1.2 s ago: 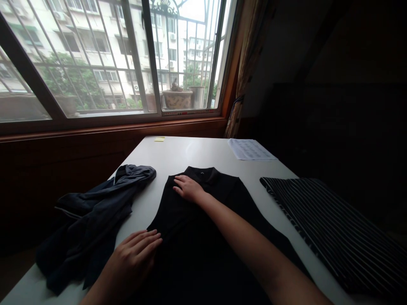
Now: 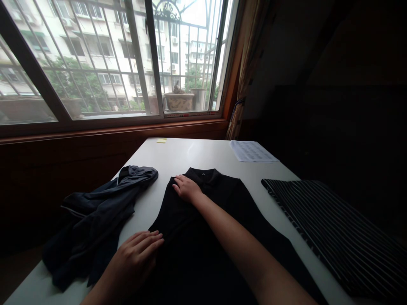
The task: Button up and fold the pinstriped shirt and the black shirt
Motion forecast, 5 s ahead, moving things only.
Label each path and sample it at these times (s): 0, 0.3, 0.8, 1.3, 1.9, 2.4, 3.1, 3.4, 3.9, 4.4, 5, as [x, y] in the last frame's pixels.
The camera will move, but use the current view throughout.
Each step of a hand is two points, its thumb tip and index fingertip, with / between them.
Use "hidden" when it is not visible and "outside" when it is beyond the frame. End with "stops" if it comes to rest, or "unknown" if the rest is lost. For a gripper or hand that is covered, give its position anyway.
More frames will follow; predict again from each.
left hand: [152, 251]/[167, 242] [152, 251]/[167, 242] [151, 252]/[166, 242] [153, 250]/[167, 241] [180, 216]/[183, 204] [183, 187]/[182, 180] [180, 190]/[178, 180] stops
right hand: [173, 185]/[174, 178] [171, 187]/[171, 180] [174, 183]/[180, 175] [175, 186]/[172, 181] [178, 183]/[176, 175] [192, 174]/[187, 166] [182, 182]/[181, 176] [182, 182]/[181, 175] [183, 182]/[180, 176] [183, 181]/[180, 178] [183, 183]/[180, 180]

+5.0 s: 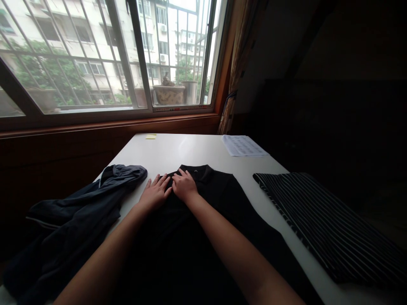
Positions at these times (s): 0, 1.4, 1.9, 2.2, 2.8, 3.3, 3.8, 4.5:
black collared shirt: [197, 239] [202, 237] [201, 230] [200, 226] [199, 222] [201, 226] [202, 230] [206, 235]
left hand: [171, 190]/[171, 178] [183, 183]/[182, 175] [181, 176]/[179, 168] [180, 172]/[179, 165] [178, 170]/[178, 162] [175, 181]/[177, 172] [148, 234]/[158, 215] [131, 263]/[141, 255]
right hand: [174, 181]/[171, 178] [227, 183]/[226, 175] [222, 175]/[221, 168] [219, 172]/[219, 165] [218, 170]/[218, 163] [226, 180]/[225, 172] [249, 205]/[246, 191] [273, 237]/[264, 221]

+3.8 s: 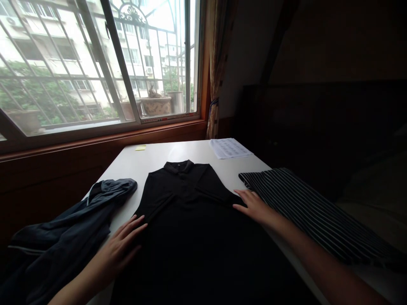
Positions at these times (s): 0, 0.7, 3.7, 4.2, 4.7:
black collared shirt: [193, 235] [195, 239] [226, 242] stops
left hand: [139, 246]/[148, 225] [120, 277]/[132, 268] unknown
right hand: [235, 204]/[233, 191] [257, 231]/[249, 218] [319, 222]/[303, 211] unknown

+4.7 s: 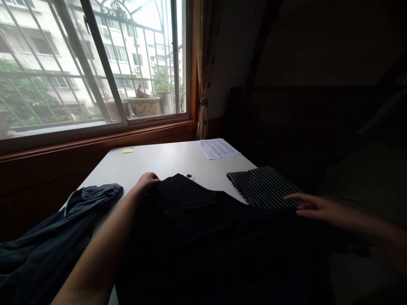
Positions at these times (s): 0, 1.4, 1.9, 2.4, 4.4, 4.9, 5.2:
black collared shirt: [216, 244] [209, 230] [208, 235] [210, 240] [206, 236] [207, 244] [207, 245]
left hand: [160, 182]/[158, 182] [92, 253]/[119, 245] [89, 258]/[113, 254] [117, 251]/[130, 244] unknown
right hand: [296, 211]/[284, 200] [280, 195]/[280, 193] [281, 198]/[282, 190] [274, 191]/[267, 186] [300, 255]/[288, 220] [330, 277]/[310, 246] [322, 261]/[311, 251]

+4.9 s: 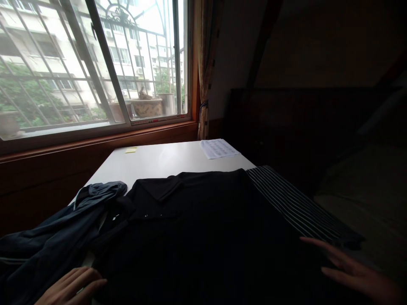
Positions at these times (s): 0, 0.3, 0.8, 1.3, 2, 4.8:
black collared shirt: [207, 239] [207, 240] [203, 232] [200, 226] [198, 224] [208, 257]
right hand: [321, 267]/[304, 240] [315, 254]/[305, 246] [248, 171]/[248, 172] [238, 168]/[237, 165] [238, 167]/[238, 167] [315, 234]/[311, 232]

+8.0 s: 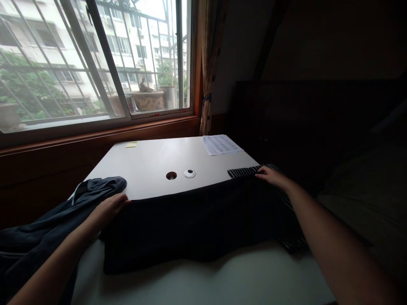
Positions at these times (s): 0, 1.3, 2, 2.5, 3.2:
left hand: [131, 202]/[127, 206] [157, 261]/[172, 245] [121, 260]/[130, 257] [116, 262]/[125, 263] [121, 256]/[129, 254]
right hand: [254, 174]/[257, 173] [272, 200]/[270, 191] [205, 258]/[204, 252] [215, 251]/[210, 254] [219, 260]/[217, 263]

